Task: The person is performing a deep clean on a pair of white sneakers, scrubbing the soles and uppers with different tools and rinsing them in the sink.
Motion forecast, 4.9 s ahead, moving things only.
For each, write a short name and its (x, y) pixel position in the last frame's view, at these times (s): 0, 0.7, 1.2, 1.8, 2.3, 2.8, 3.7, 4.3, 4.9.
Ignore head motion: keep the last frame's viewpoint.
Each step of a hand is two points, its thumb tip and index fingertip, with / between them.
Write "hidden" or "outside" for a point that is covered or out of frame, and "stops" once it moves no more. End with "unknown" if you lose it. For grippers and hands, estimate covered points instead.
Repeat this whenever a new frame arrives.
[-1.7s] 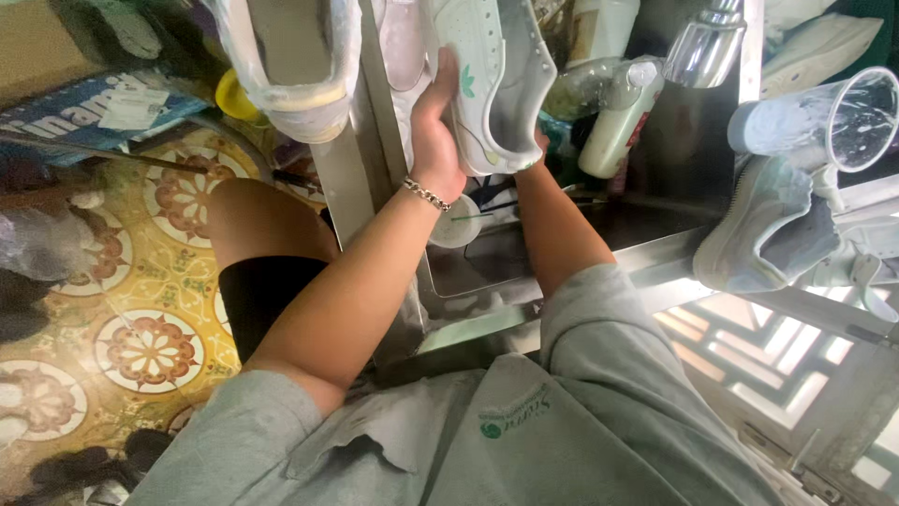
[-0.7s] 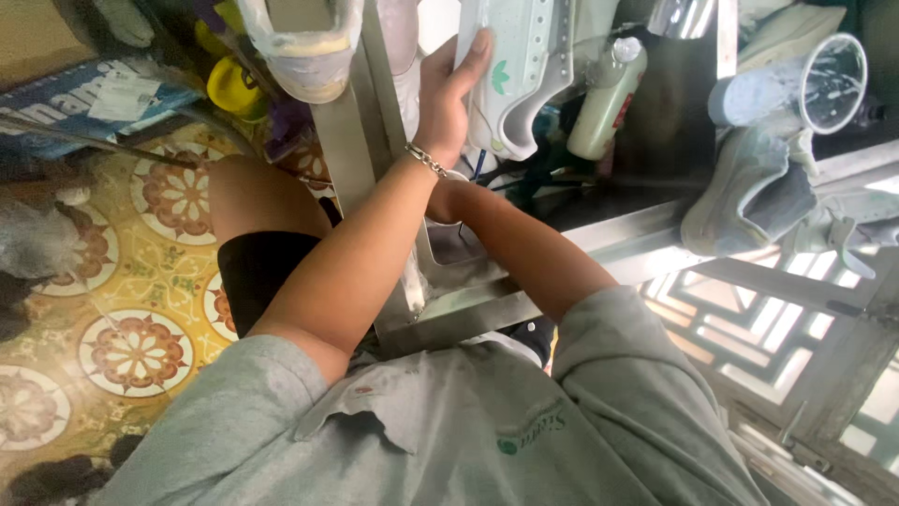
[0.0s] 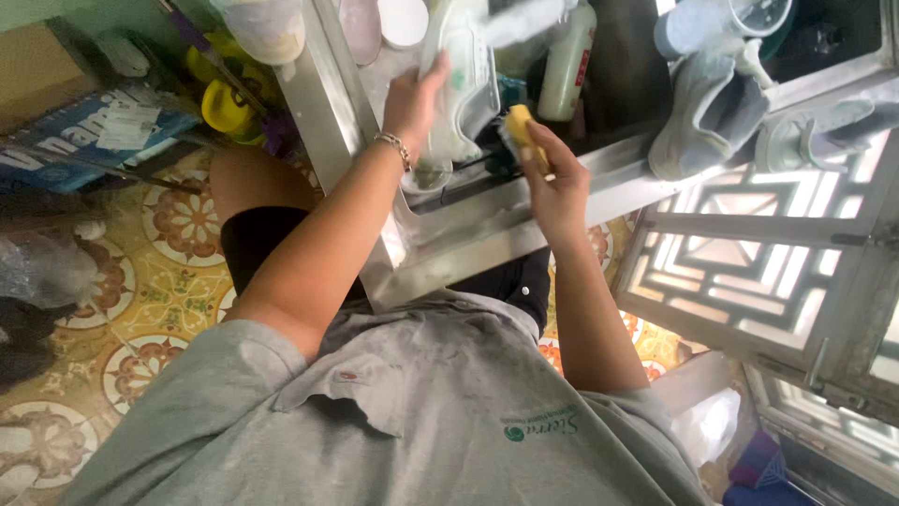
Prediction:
white sneaker with green logo and floral tongue: (461, 82) (489, 129) (490, 126) (491, 132) (483, 136) (483, 140) (488, 137) stops
yellow scrub brush: (524, 136) (513, 158) (522, 142) (513, 156) (518, 154) (518, 158) (490, 175) (487, 176) (504, 167)
left hand: (446, 52)/(432, 93) (476, 113)/(473, 146) (475, 115)/(490, 123) (477, 113)/(491, 121) (472, 110)/(483, 116) (470, 113)/(478, 112) (472, 111)/(482, 110) (478, 115)/(496, 123) (477, 118)/(493, 129)
right hand: (527, 150)/(530, 126) (526, 172)/(497, 195) (534, 155)/(525, 172) (531, 174)/(528, 185) (537, 178)/(521, 169) (532, 178)/(523, 174) (500, 195)/(488, 188) (504, 188)/(490, 207) (524, 171)/(506, 178)

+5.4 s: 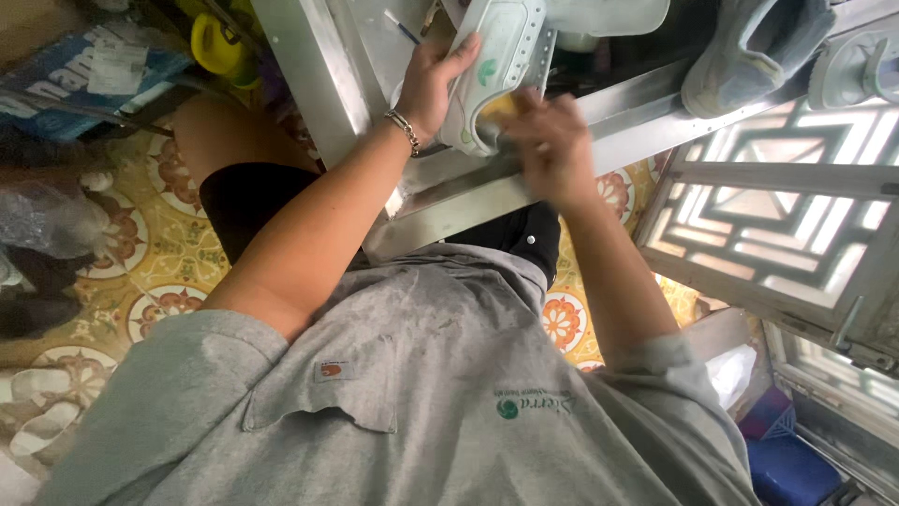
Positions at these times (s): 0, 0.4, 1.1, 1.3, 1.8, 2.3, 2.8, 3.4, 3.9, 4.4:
white sneaker with green logo and floral tongue: (499, 67) (504, 68) (500, 66) (498, 68) (498, 65) (496, 64) (499, 63) (503, 72) (501, 63) (463, 8)
yellow scrub brush: (501, 110) (511, 112) (495, 124) (488, 121) (491, 129) (484, 121) (487, 130) (498, 138) (483, 125) hidden
left hand: (475, 35)/(492, 17) (474, 42)/(485, 52) (471, 41)/(488, 33) (468, 38)/(472, 57) (470, 41)/(482, 24) (469, 33)/(482, 24) (473, 31)/(489, 28) (480, 36)/(462, 61) (478, 27)/(462, 59) outside
right hand: (525, 125)/(502, 133) (516, 125)/(509, 117) (505, 141)/(503, 128) (493, 132)/(493, 119) (506, 143)/(505, 133) (491, 114)/(485, 121) (496, 148)/(497, 136) (482, 123)/(480, 129) (498, 136)/(493, 125) (496, 68)/(489, 50)

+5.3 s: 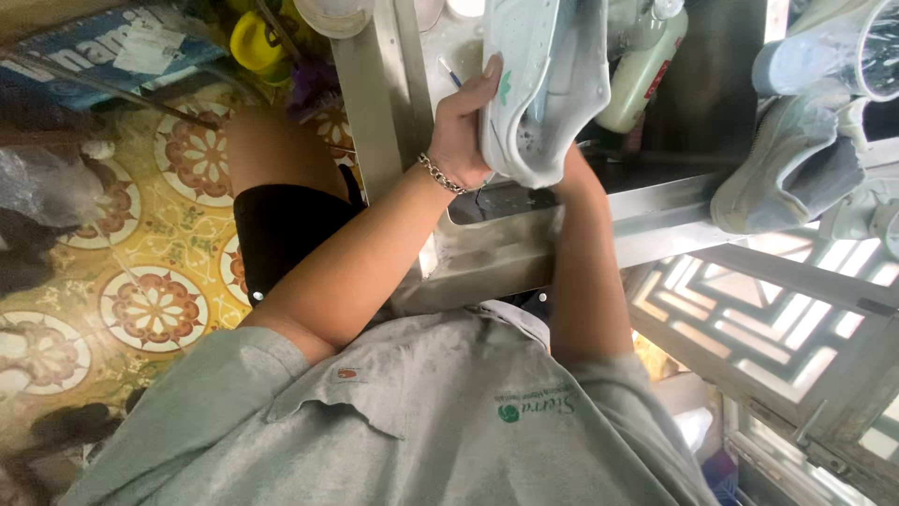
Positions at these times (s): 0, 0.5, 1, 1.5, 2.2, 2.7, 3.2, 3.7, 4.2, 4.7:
white sneaker with green logo and floral tongue: (545, 82) (515, 179) (451, 250) (456, 244) (488, 241) (492, 246) (494, 225) (500, 209) stops
yellow scrub brush: hidden (626, 180) (534, 171) (544, 178) hidden hidden hidden hidden (546, 193) (545, 190)
left hand: (497, 70)/(515, 78) (557, 223)/(552, 167) (437, 272)/(434, 252) (479, 276)/(449, 209) (491, 305)/(513, 188) (486, 311)/(512, 192) (493, 277)/(520, 159) (491, 263)/(518, 150) stops
right hand: (542, 129)/(552, 101) (609, 178)/(635, 167) (492, 196)/(537, 155) (500, 201)/(546, 161) (539, 249)/(536, 256) (531, 266)/(527, 271) (527, 250)/(512, 256) (511, 242)/(521, 242) (548, 223)/(530, 221) (544, 212)/(538, 212)

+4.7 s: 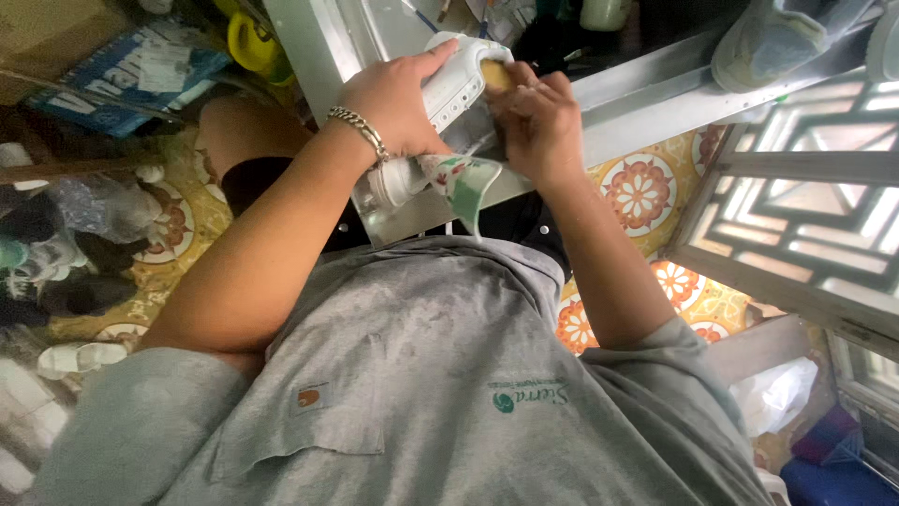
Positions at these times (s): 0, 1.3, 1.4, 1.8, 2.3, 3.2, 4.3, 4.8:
white sneaker with green logo and floral tongue: (447, 110) (453, 113) (455, 113) (449, 113) (441, 108) (441, 130) (442, 175) (446, 174)
yellow scrub brush: (494, 76) (504, 104) (495, 125) (492, 121) (491, 94) (512, 65) (435, 71) (425, 82)
left hand: (451, 163)/(454, 35) (461, 185)/(467, 46) (458, 188)/(468, 45) (454, 179)/(458, 40) (450, 174)/(444, 30) (435, 145)/(403, 61) (461, 62)/(454, 74) (461, 62)/(452, 81)
right hand: (501, 104)/(491, 103) (507, 124)/(513, 138) (515, 141)/(496, 153) (519, 139)/(507, 151) (515, 114)/(500, 132) (513, 67)/(524, 48) (426, 30)/(453, 44) (416, 41)/(450, 58)

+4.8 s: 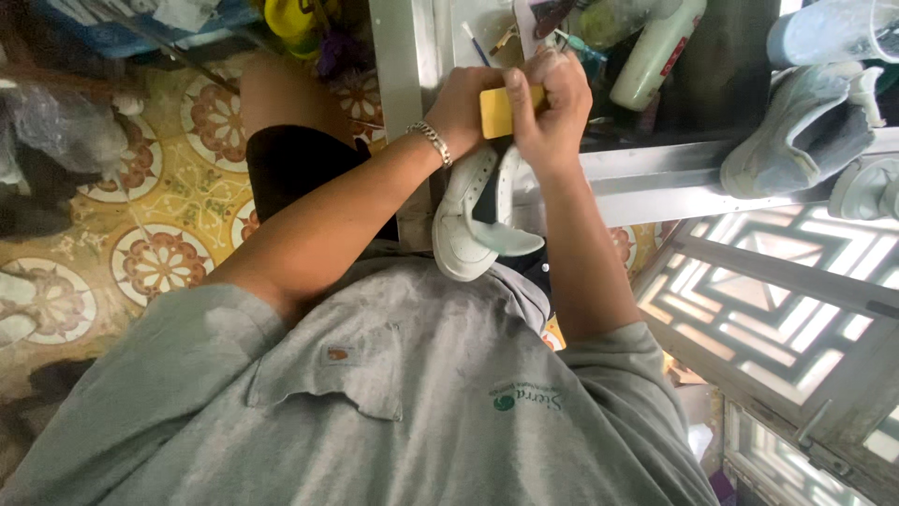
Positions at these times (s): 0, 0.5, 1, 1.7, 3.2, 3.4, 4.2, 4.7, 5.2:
white sneaker with green logo and floral tongue: (480, 194) (490, 179) (522, 146) (581, 103) (641, 31) (642, 34) (670, 9) outside outside
yellow scrub brush: (506, 111) (572, 73) (616, 57) hidden hidden hidden hidden hidden hidden
left hand: (525, 99)/(511, 113) (510, 94)/(526, 72) (490, 48)/(506, 30) (516, 16)/(488, 35) unknown
right hand: (515, 74)/(532, 96) (594, 46)/(604, 79) (661, 35)/(613, 36) (699, 46)/(665, 42) (608, 35)/(664, 55) (617, 38)/(664, 49) outside outside outside

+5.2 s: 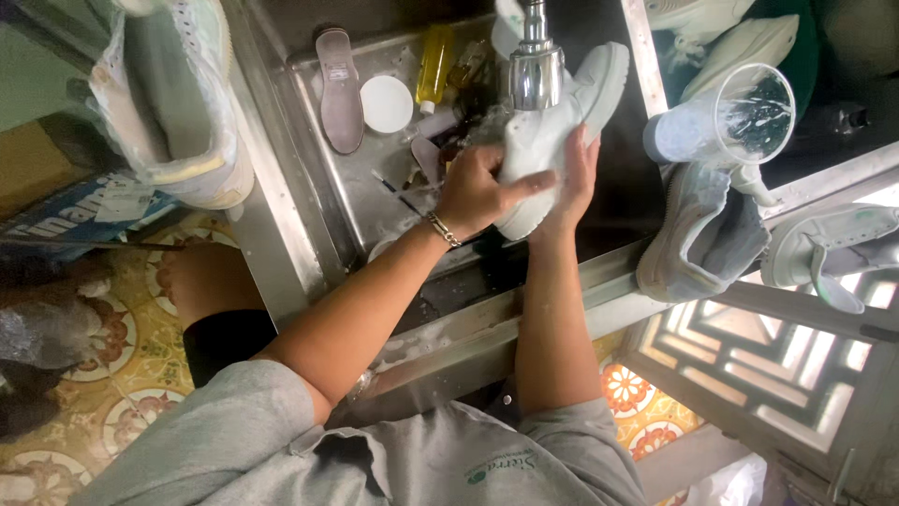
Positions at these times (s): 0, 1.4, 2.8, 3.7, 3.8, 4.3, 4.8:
white sneaker with green logo and floral tongue: (559, 138) (557, 155) (539, 138) (493, 167) (492, 166) (527, 144) (520, 144)
left hand: (559, 169)/(517, 184) (525, 144)/(525, 127) (502, 179)/(523, 117) (522, 158)/(536, 136) (535, 153)/(538, 135) (504, 185)/(486, 91) (466, 150)/(492, 93)
right hand: (580, 120)/(588, 99) (586, 126)/(554, 102) (521, 156)/(545, 136) (488, 183)/(486, 187) (494, 177)/(492, 178) (529, 157)/(535, 128) (529, 166)/(525, 145)

